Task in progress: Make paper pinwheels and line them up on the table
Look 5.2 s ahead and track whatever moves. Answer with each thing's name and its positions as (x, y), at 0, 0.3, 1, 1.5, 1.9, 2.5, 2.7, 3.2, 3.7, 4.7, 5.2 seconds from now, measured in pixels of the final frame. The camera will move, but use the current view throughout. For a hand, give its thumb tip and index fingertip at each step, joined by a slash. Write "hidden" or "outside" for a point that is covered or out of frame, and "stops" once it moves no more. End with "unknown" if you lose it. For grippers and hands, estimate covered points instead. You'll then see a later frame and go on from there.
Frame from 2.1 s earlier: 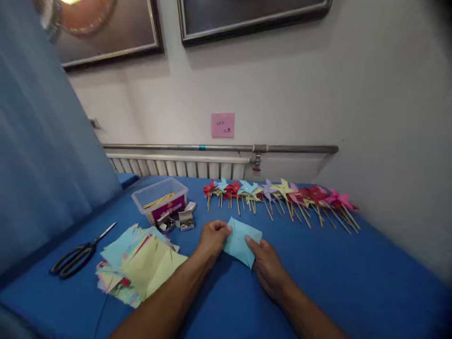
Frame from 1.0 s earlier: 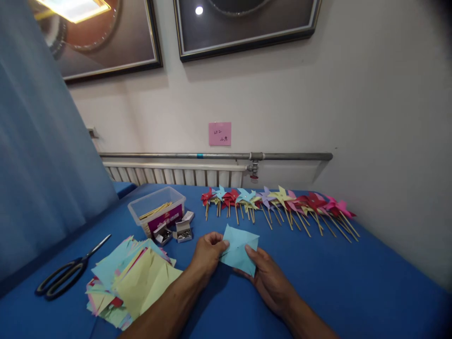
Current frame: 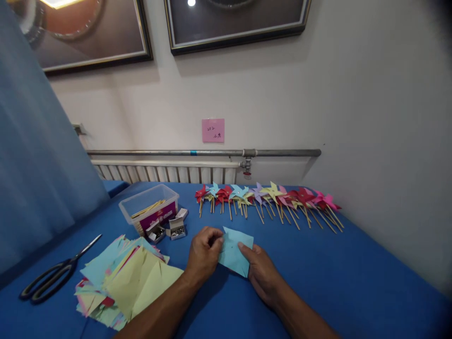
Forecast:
left hand: (220, 238)/(223, 240) (224, 247)/(232, 248) (226, 248)/(229, 246) (229, 247)/(222, 248) (230, 244)/(222, 249) (229, 245)/(222, 249) (229, 249)/(223, 251) (228, 250)/(223, 251) stops
right hand: (236, 239)/(229, 240) (238, 239)/(230, 240) (233, 244)/(232, 242) (229, 248)/(227, 244) (230, 247)/(227, 245) (231, 244)/(229, 244) (233, 243)/(236, 242) (232, 246)/(237, 248) (233, 240)/(235, 252) (234, 240)/(232, 244) (231, 244)/(235, 248)

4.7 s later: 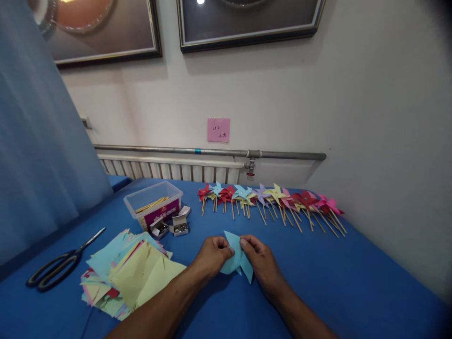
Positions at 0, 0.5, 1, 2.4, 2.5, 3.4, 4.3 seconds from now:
left hand: (237, 250)/(228, 252) (235, 251)/(228, 252) (239, 249)/(228, 252) (232, 247)/(224, 247) (228, 244)/(223, 244) (230, 245)/(224, 245) (235, 245)/(227, 247)
right hand: (239, 238)/(236, 243) (236, 243)/(238, 247) (236, 247)/(235, 243) (239, 241)/(239, 228) (240, 241)/(238, 226) (234, 246)/(237, 253) (233, 248)/(238, 255)

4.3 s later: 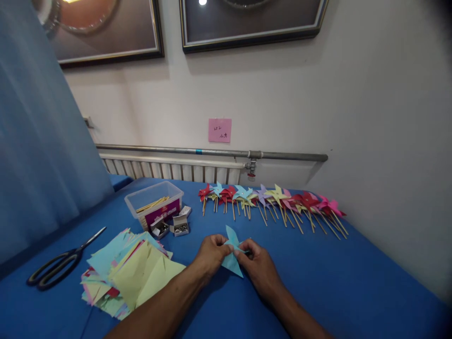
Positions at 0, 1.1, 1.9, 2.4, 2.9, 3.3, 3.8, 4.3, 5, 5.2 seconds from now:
light blue pinwheel paper: (232, 252) (225, 243) (230, 242) (231, 242) (237, 251) (243, 244) (246, 242) (244, 243) (242, 249) (241, 249)
left hand: (236, 246)/(228, 248) (227, 239)/(221, 239) (233, 244)/(231, 242) (234, 243)/(227, 244) (239, 250)/(235, 252) (222, 232)/(221, 237) (210, 238)/(209, 242) (210, 244)/(213, 246) (232, 250)/(235, 256) (231, 250)/(235, 256)
right hand: (234, 249)/(239, 255) (236, 258)/(228, 247) (235, 246)/(236, 255) (235, 243)/(239, 245) (235, 244)/(232, 242) (243, 239)/(240, 240) (246, 238)/(245, 240) (244, 239)/(241, 239) (236, 241)/(232, 241) (236, 241)/(231, 238)

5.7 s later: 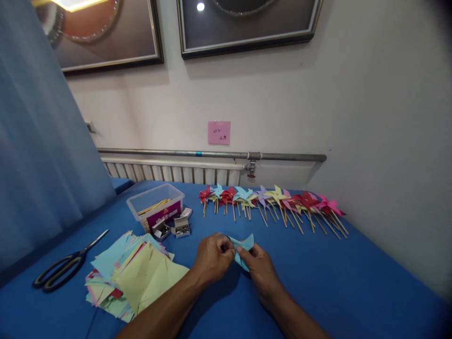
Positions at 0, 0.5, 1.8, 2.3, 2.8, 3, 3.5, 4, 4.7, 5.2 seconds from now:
light blue pinwheel paper: (242, 250) (241, 250) (239, 247) (240, 247) (239, 249) (240, 248) (243, 246) (249, 241) stops
wooden stick: hidden hidden hidden hidden hidden hidden (222, 220) (229, 244) stops
left hand: (230, 250)/(232, 254) (229, 248)/(230, 253) (237, 247)/(230, 247) (183, 195)/(185, 196) (164, 201)/(161, 205) (164, 201)/(160, 205) (209, 227)/(214, 228) (222, 246)/(223, 250) (224, 245)/(224, 250) (225, 245)/(226, 252)
right hand: (236, 242)/(232, 240) (236, 244)/(233, 243) (235, 244)/(234, 243) (240, 243)/(240, 240) (238, 245)/(237, 242) (238, 245)/(238, 243) (242, 242)/(243, 241) (247, 237)/(249, 237) stops

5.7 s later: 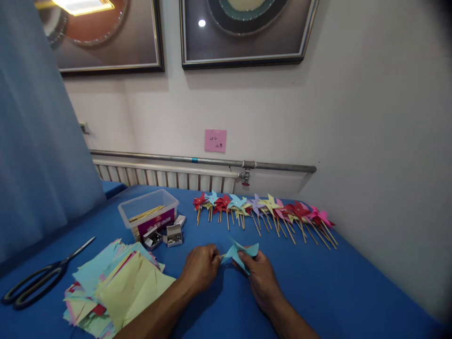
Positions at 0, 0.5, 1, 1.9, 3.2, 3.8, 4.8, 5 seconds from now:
light blue pinwheel paper: (239, 253) (239, 253) (239, 253) (239, 252) (243, 250) (225, 225) (221, 223) (221, 222)
left hand: (219, 255)/(219, 263) (219, 256)/(218, 262) (218, 255)/(218, 261) (219, 256)/(219, 262) (217, 265)/(221, 270) (223, 254)/(218, 256) stops
right hand: (237, 249)/(240, 248) (238, 249)/(239, 248) (238, 249)/(239, 247) (238, 249)/(240, 247) (243, 245)/(245, 243) (230, 256)/(232, 266) (223, 273)/(223, 280) (224, 272)/(224, 279)

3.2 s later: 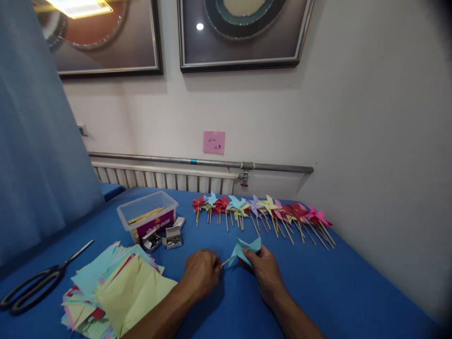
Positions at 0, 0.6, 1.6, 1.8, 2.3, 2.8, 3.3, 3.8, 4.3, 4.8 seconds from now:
light blue pinwheel paper: (242, 250) (224, 226) (220, 224) (221, 223) (233, 213) (290, 203) (284, 206) stops
wooden stick: (224, 264) (218, 259) (221, 255) (221, 254) (234, 244) (297, 225) (288, 229) stops
pale yellow paper sheet: (137, 294) (137, 294) (137, 294) (137, 294) (137, 294) (137, 294) (137, 294) (137, 294) (137, 294) (151, 323)
left hand: (217, 266)/(220, 271) (222, 255)/(217, 257) (227, 252)/(219, 259) (225, 254)/(219, 259) (222, 262)/(222, 268) (223, 265)/(223, 270) (223, 268)/(224, 272) (225, 268)/(225, 274) (239, 305)/(241, 306) (170, 292)/(180, 281)
right hand: (242, 246)/(244, 244) (230, 257)/(231, 267) (222, 274)/(223, 281) (224, 273)/(223, 280) (235, 258)/(234, 265) (299, 234)/(296, 240) (280, 231)/(280, 236) (223, 266)/(221, 276) (231, 253)/(234, 266) (230, 254)/(232, 266)

